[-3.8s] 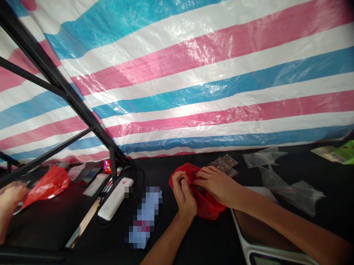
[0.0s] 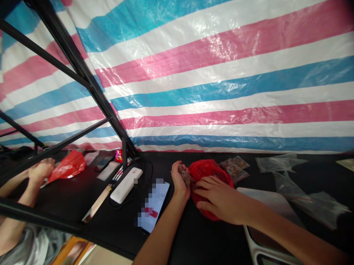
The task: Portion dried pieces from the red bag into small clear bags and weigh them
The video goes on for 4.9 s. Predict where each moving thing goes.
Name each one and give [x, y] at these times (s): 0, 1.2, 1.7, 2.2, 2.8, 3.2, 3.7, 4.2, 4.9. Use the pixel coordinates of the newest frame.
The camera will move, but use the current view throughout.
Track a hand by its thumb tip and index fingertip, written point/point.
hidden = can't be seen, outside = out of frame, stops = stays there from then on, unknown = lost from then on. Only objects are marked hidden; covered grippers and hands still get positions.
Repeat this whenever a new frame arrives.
small clear bag of dried pieces: [185, 175] [184, 175] [192, 172] [194, 175] [195, 174] [204, 181] [212, 190] [263, 202] [268, 208]
left hand: [180, 162]/[180, 163] [179, 161]/[179, 163] [201, 171]/[192, 159] [203, 175]/[199, 163] [204, 172]/[198, 162] [210, 177]/[202, 165] [199, 171]/[202, 164] [208, 196]/[217, 197] [214, 204]/[221, 205]
right hand: [197, 205]/[192, 198] [201, 197]/[195, 187] [212, 178]/[206, 179] [216, 192]/[210, 194] [216, 206]/[212, 207] [215, 191]/[210, 172] [215, 199]/[208, 174] [270, 199]/[256, 187] [251, 188]/[246, 186]

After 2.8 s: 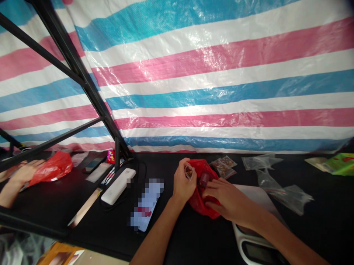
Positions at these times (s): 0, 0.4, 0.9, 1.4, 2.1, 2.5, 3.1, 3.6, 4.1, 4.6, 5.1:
small clear bag of dried pieces: [189, 172] [197, 178] [204, 185] [248, 194] [251, 199] [238, 194] [238, 195] [240, 195] [243, 195] [243, 187] [220, 182]
left hand: [197, 170]/[191, 160] [202, 173]/[195, 163] [192, 169]/[195, 162] [200, 192]/[208, 193] [206, 200]/[212, 201] [211, 207]/[216, 207] [205, 197]/[212, 198] [214, 227]/[221, 226] [205, 179]/[209, 182] [188, 168]/[193, 169] [183, 168]/[187, 168]
right hand: [208, 202]/[204, 203] [206, 187]/[202, 169] [206, 194]/[200, 171] [253, 191]/[242, 182] [237, 182]/[233, 181] [233, 199]/[230, 200] [234, 198]/[230, 200] [222, 179]/[219, 181] [229, 177]/[221, 168] [239, 193]/[233, 185] [217, 185]/[211, 184]

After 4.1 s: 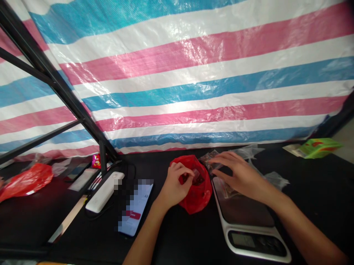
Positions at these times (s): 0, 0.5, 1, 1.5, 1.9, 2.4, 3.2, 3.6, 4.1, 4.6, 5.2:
small clear bag of dried pieces: [227, 187] [228, 179] [207, 176] [217, 175] [233, 190] [234, 189] [232, 187] [215, 170] [207, 174] [209, 175] [233, 184]
left hand: [192, 175]/[196, 178] [176, 166]/[181, 166] [171, 166]/[176, 165] [171, 166]/[175, 164] [171, 166]/[175, 165] [171, 166]/[175, 164] [176, 168]/[180, 167] [174, 167]/[178, 166] stops
right hand: [215, 171]/[207, 162] [224, 185]/[219, 178] [204, 179]/[198, 179] [212, 179]/[204, 167] [227, 181]/[215, 166] [223, 170]/[219, 169] [227, 189]/[215, 173] [213, 171]/[205, 162] [206, 176]/[196, 166] [205, 176]/[198, 169] [226, 173]/[218, 162]

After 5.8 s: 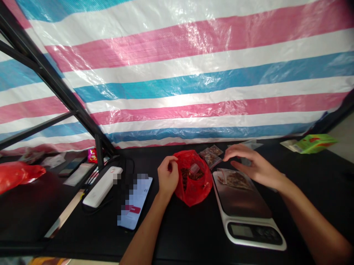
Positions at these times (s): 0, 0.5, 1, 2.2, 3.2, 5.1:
small clear bag of dried pieces: [233, 179] [231, 177] [223, 166] [209, 171] [212, 170] hidden
left hand: [173, 161]/[178, 161] [181, 166]/[186, 166] [182, 167]/[187, 167] [183, 167]/[189, 168] [182, 167]/[189, 168] [180, 167]/[186, 168]
right hand: [230, 161]/[225, 163] [223, 173]/[217, 175] [218, 172]/[211, 159] [207, 174]/[195, 158] [206, 171]/[197, 158] unknown

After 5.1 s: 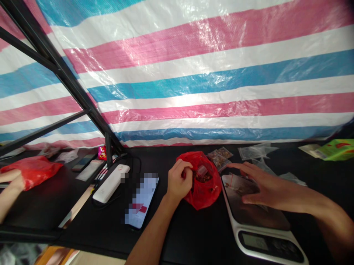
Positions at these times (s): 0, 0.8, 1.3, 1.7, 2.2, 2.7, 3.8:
small clear bag of dried pieces: hidden [215, 174] [218, 173] [218, 174] [217, 173] [241, 190] [227, 171]
left hand: [187, 167]/[193, 169] [187, 167]/[194, 169] [188, 168]/[194, 170] [201, 176]/[205, 174] [195, 178]/[203, 176] [194, 175]/[202, 172] [205, 176]/[207, 170]

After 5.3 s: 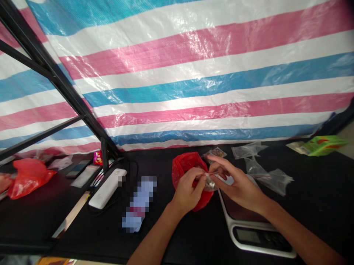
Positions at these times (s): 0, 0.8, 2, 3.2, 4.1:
small clear bag of dried pieces: [210, 182] [212, 184] [219, 168] [234, 154] [234, 154]
empty small clear bag: [254, 168] [254, 168] [254, 168] [254, 168] [188, 172]
left hand: [205, 177]/[208, 176] [208, 180]/[210, 180] [195, 171]/[200, 166] [195, 170]/[198, 167] [180, 157]/[192, 164]
right hand: [213, 175]/[207, 158] [213, 178]/[206, 162] [230, 162]/[228, 159] [244, 149]/[242, 147] [212, 181]/[211, 186]

